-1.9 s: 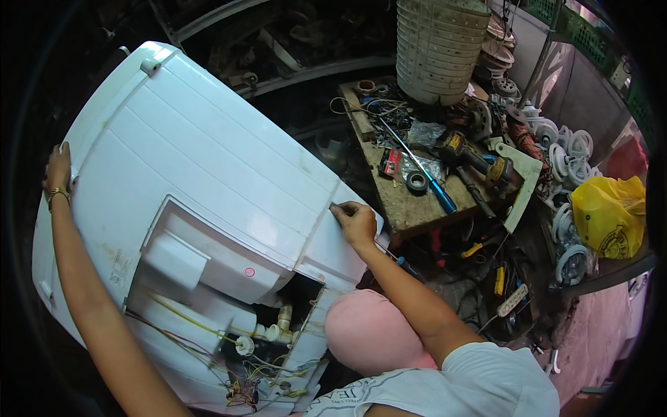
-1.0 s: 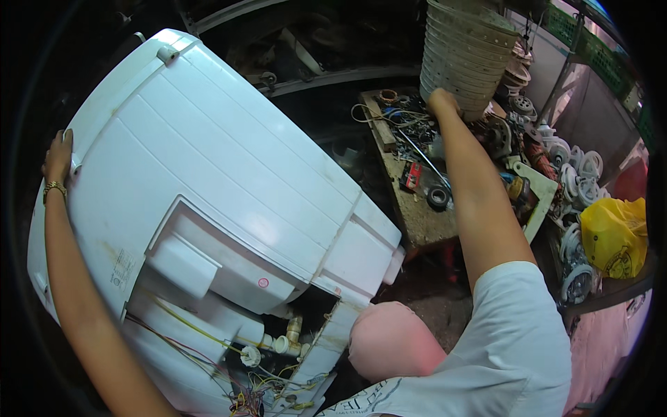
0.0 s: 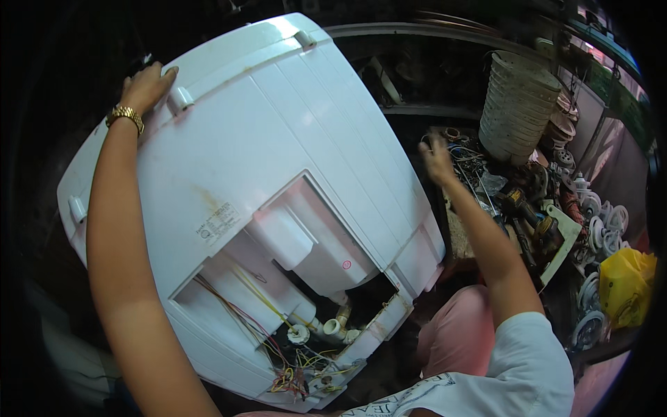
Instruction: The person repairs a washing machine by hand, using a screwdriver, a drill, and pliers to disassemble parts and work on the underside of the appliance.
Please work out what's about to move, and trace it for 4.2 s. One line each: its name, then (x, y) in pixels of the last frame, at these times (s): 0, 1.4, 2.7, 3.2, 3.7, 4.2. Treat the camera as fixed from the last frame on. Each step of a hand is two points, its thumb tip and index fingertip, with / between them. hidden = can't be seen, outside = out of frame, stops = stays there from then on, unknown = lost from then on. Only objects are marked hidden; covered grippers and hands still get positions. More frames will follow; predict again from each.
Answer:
white washing machine with blue top: (261, 208) (290, 370) (363, 195) (362, 172) (384, 175) (266, 202)
left hand: (173, 70)/(157, 76) outside (305, 343)/(314, 338) (325, 341)/(336, 339) (319, 342)/(330, 337) (296, 380)/(309, 376)
right hand: (421, 145)/(429, 135) (420, 403)/(448, 266) (541, 224)/(539, 191) (493, 300)/(523, 256) (482, 289)/(507, 257) (412, 248)/(472, 137)

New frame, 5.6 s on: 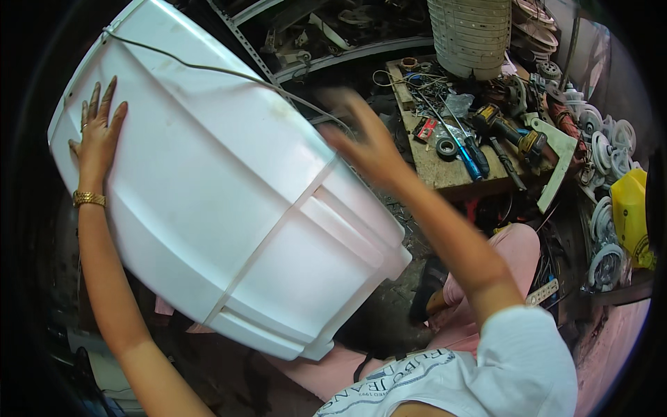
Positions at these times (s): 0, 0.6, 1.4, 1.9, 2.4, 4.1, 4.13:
white washing machine with blue top: (229, 188) (238, 173) (231, 182) (246, 179) (249, 180) (225, 209) (225, 213)
long screwdriver with black and blue handle: (467, 141) (467, 141) (470, 140) (418, 192) (389, 223) (359, 295) (354, 302)
left hand: (127, 107)/(113, 82) (118, 95)/(104, 77) (138, 80)/(137, 61) (285, 134)/(296, 94) (270, 74)/(262, 70) (225, 267)/(212, 205) (223, 269)/(211, 207)
right hand: (325, 143)/(333, 101) (392, 221)/(392, 210) (477, 157)/(487, 149) (449, 226)/(439, 214) (420, 250)/(415, 232) (394, 327)/(382, 307) (390, 329)/(377, 310)

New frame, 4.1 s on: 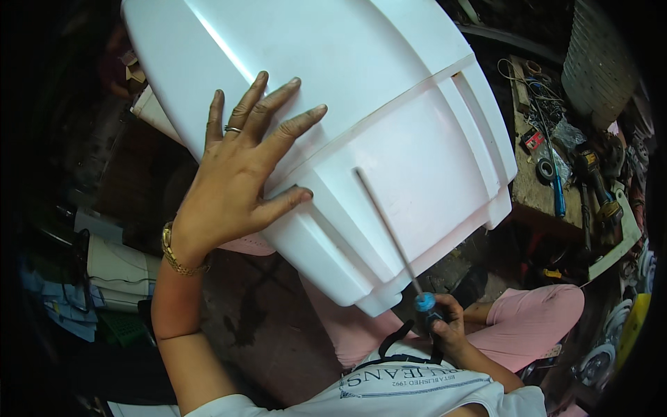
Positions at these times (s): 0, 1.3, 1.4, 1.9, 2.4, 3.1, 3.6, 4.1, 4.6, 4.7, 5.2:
white washing machine with blue top: (333, 130) (327, 148) (329, 145) (343, 133) (366, 101) (382, 129) (373, 129) (374, 138) (371, 154) (371, 154) (377, 156)
long screwdriver with black and blue handle: (415, 284) (382, 291) (382, 287) (384, 290) (570, 191) (564, 180) stops
left hand: (298, 199)/(319, 116) (333, 248)/(243, 228) (345, 258)/(257, 238) (346, 268)/(273, 251) (327, 252)/(282, 206) (312, 245)/(290, 199) (309, 235)/(294, 195) (309, 235)/(293, 194) (284, 222)/(263, 186) (281, 220)/(258, 184) (285, 223)/(263, 186)
right hand: (436, 327)/(430, 301) (421, 309)/(407, 300) (417, 311)/(410, 300) (396, 318)/(417, 306) (567, 217)/(577, 209) (613, 299)/(625, 297) (511, 350)/(525, 344) (473, 343)/(476, 339) (475, 377)/(490, 379) (479, 381)/(493, 386) (480, 354)/(484, 352)

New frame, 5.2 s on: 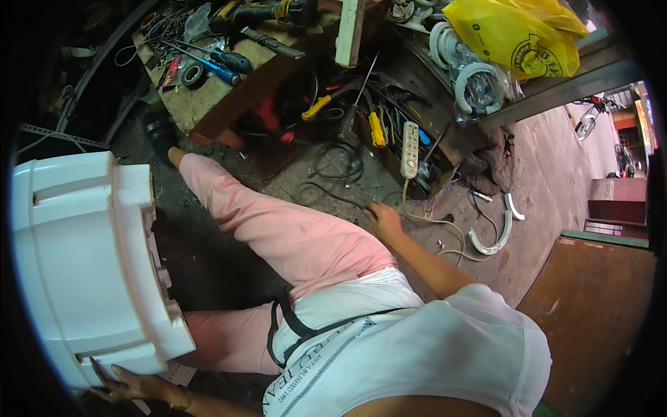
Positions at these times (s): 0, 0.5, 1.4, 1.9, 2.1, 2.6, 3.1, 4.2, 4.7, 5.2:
white washing machine with blue top: (92, 267) (94, 267) (94, 272) (99, 269) (102, 267) (103, 271) (76, 260) stops
black power cord with round plug: (344, 188) (342, 194) (341, 191) (350, 186) (348, 184) (345, 186) (266, 161) (160, 194) (178, 158) (169, 151)
left hand: (109, 369)/(89, 365) (109, 366)/(90, 361) (109, 371)/(91, 364) (112, 370)/(94, 363) (113, 373)/(94, 363) (114, 368)/(91, 368) (252, 247)/(202, 196) (198, 196)/(201, 182) (220, 179)/(222, 154) (243, 184)/(234, 161)
right hand: (367, 218)/(369, 211) (425, 220)/(438, 217) (421, 222)/(424, 220) (431, 135)/(435, 128) (429, 139)/(431, 132) (429, 141)/(427, 130) (320, 168)/(307, 161) (308, 181)/(308, 174) (346, 74)/(350, 80) (366, 92)/(360, 91)

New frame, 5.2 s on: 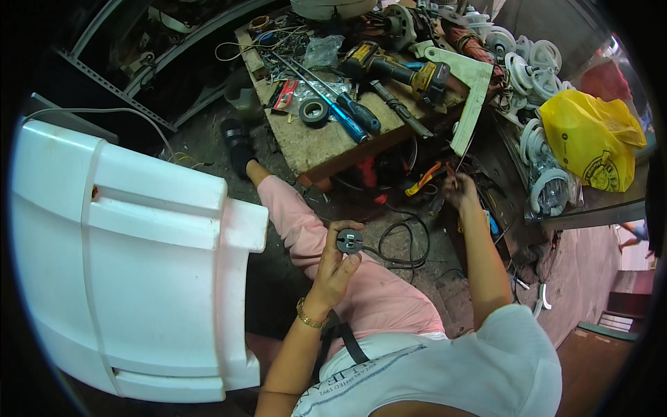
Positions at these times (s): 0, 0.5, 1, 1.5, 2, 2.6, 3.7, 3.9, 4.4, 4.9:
black power cord with round plug: (349, 241) (354, 255) (342, 256) (341, 254) (350, 260) (350, 259) (432, 227) (501, 235) (499, 237) (418, 250)
pliers with orange and dark handles: (452, 179) (479, 199) (420, 230) (390, 253) (392, 261) (391, 259) (460, 162) stops
left hand: (364, 256)/(355, 228) (371, 268)/(365, 241) (360, 268)/(353, 244) (361, 262)/(351, 243) (370, 267)/(355, 250) (369, 264)/(358, 247) (407, 251)/(403, 218) (379, 281)/(378, 248) (281, 402)/(295, 361) (163, 383)/(134, 365)
right hand: (457, 171)/(451, 168) (464, 236)/(470, 211) (417, 280)/(413, 255) (422, 272)/(407, 253) (416, 273)/(415, 261) (416, 277)/(410, 261) (439, 245)/(438, 236) (499, 230)/(503, 229) (497, 233)/(506, 233) (492, 232)/(497, 229)

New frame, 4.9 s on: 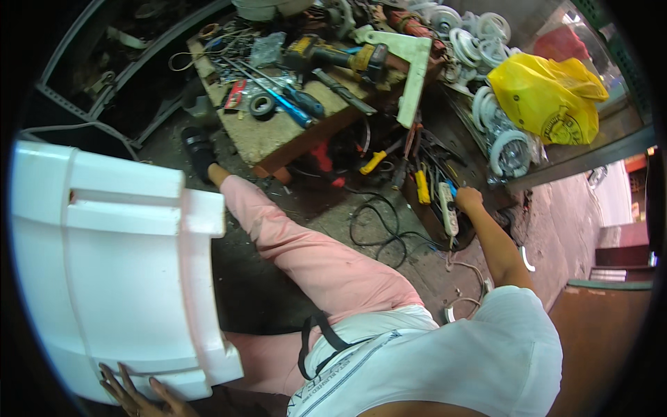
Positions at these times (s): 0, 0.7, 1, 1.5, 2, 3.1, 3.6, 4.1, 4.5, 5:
white washing machine with blue top: (115, 273) (78, 266) (73, 250) (98, 250) (74, 263) (73, 273) stops
red corded drill: (321, 158) (321, 158) (321, 158) (321, 158) (333, 158) (325, 191) (213, 219) (196, 217) (190, 214) (190, 217)
left hand: (149, 382)/(122, 369) (152, 376)/(127, 365) (147, 380)/(123, 364) (143, 384)/(121, 368) (156, 384)/(136, 374) (154, 362)/(130, 355) (132, 359)/(104, 361) (131, 359)/(102, 362) (146, 352)/(117, 349) (157, 351)/(135, 348)
right hand: (458, 201)/(463, 198) (323, 68)/(325, 40) (390, 14)/(397, 8) (350, 116)/(348, 111) (320, 158)/(330, 145) (379, 265)/(346, 221) (285, 269)/(248, 242) (272, 269)/(230, 243) (269, 267)/(229, 249) (266, 271)/(228, 255)

